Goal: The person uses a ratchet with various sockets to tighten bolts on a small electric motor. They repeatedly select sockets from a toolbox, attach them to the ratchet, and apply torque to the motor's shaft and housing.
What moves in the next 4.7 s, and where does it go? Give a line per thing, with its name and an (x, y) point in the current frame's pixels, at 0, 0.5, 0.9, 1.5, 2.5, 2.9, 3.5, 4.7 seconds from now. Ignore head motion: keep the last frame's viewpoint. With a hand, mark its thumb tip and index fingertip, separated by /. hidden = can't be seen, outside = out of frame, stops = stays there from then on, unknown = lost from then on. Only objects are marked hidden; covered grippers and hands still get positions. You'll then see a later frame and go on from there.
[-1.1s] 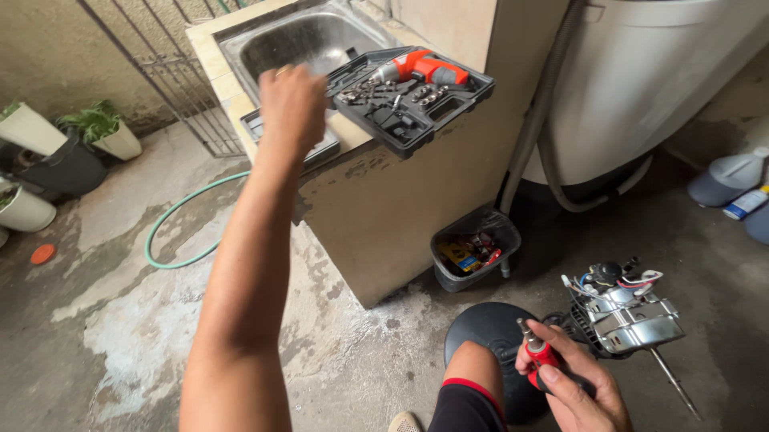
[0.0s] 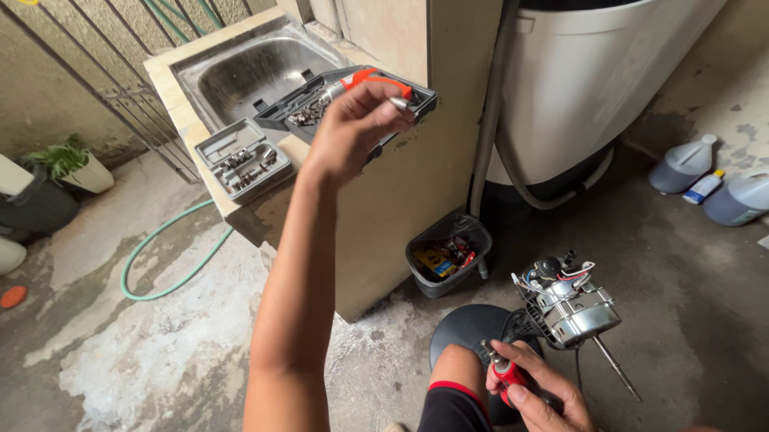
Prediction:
red and black ratchet driver: (507, 373) (535, 354) (545, 359) (555, 372) (568, 409) (579, 396) (563, 360) (529, 344)
small chrome socket: (399, 103) (442, 158) (472, 202) (499, 290) (540, 350) hidden hidden hidden
left hand: (391, 104)/(397, 94) (427, 160)/(439, 155) (454, 204)/(469, 194) (485, 292)/(497, 271) (528, 359)/(541, 329) (464, 252)/(463, 232) (375, 97)/(371, 89) (340, 118)/(340, 112)
right hand: (516, 393)/(496, 347) (544, 377)/(524, 325) (556, 383)/(537, 329) (557, 391)/(547, 337) (557, 414)/(559, 371) (567, 400)/(570, 358) (553, 366)/(559, 328) (522, 356)/(524, 319)

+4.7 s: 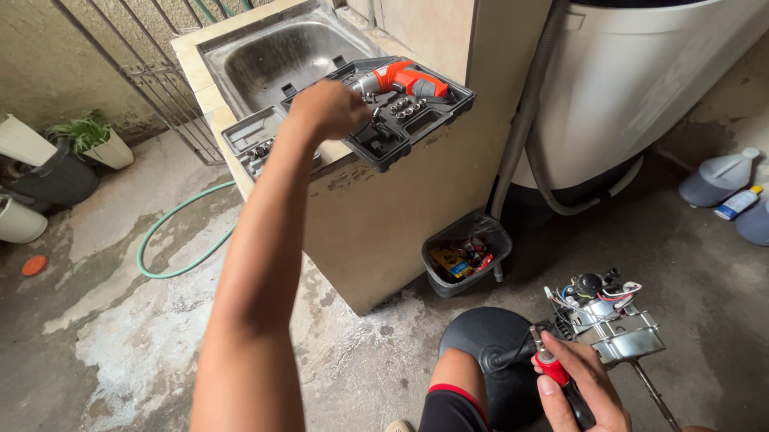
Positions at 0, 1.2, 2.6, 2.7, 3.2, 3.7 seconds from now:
red and black ratchet driver: (552, 367) (550, 369) (555, 375) (556, 375) (570, 367) outside
small chrome socket: hidden hidden (404, 73) (405, 74) (478, 247) (543, 393)
left hand: (363, 114)/(363, 107) (417, 109)/(415, 101) (394, 72)/(397, 59) (396, 75)/(399, 61) (478, 250)/(479, 215) (540, 398)/(530, 348)
right hand: (543, 379)/(548, 340) (543, 376)/(547, 339) (546, 383)/(550, 345) (546, 384)/(550, 345) (562, 375)/(567, 331) outside/(588, 413)

